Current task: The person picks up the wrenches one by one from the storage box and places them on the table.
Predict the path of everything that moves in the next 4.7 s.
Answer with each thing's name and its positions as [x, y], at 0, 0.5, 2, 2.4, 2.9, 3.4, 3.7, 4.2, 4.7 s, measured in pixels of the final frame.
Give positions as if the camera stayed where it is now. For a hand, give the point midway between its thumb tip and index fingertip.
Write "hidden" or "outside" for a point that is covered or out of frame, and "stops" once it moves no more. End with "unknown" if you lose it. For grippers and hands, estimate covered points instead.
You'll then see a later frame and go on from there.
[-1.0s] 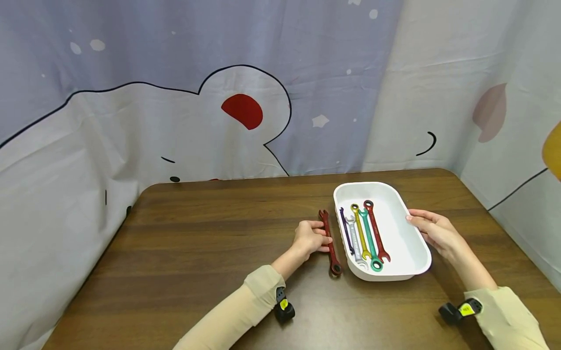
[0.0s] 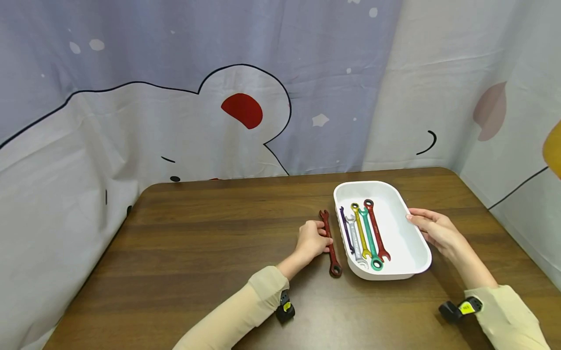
left hand: [326, 231] [325, 231] [323, 229] [325, 228] [332, 226] [337, 224] [342, 223] [350, 225] [358, 224]

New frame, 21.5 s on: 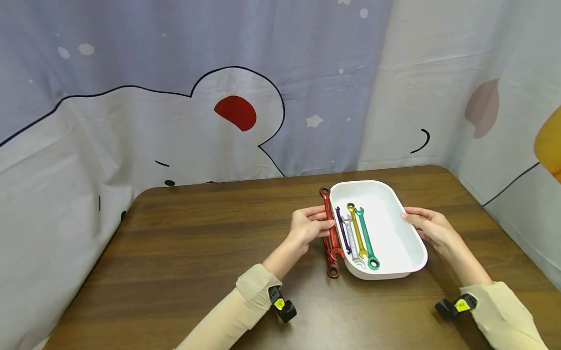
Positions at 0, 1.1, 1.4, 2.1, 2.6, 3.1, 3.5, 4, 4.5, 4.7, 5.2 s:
red combination wrench: [331, 224] [317, 230] [315, 233] [313, 235] [313, 234] [312, 234] [313, 234] stops
left hand: [329, 214] [314, 220] [311, 221] [309, 223] stops

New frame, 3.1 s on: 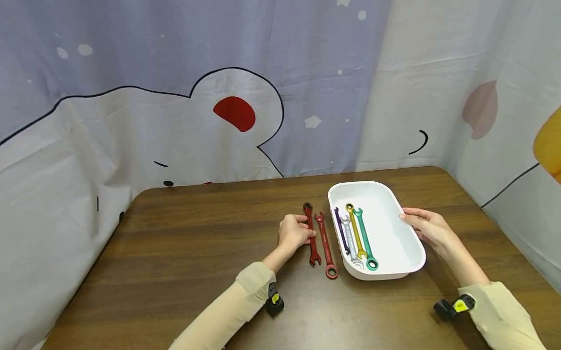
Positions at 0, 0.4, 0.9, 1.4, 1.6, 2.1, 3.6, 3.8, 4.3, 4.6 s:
left hand: [309, 225] [309, 224] [309, 226] [308, 228] [308, 227] [310, 226] [336, 225] [340, 225] [346, 223] [351, 221]

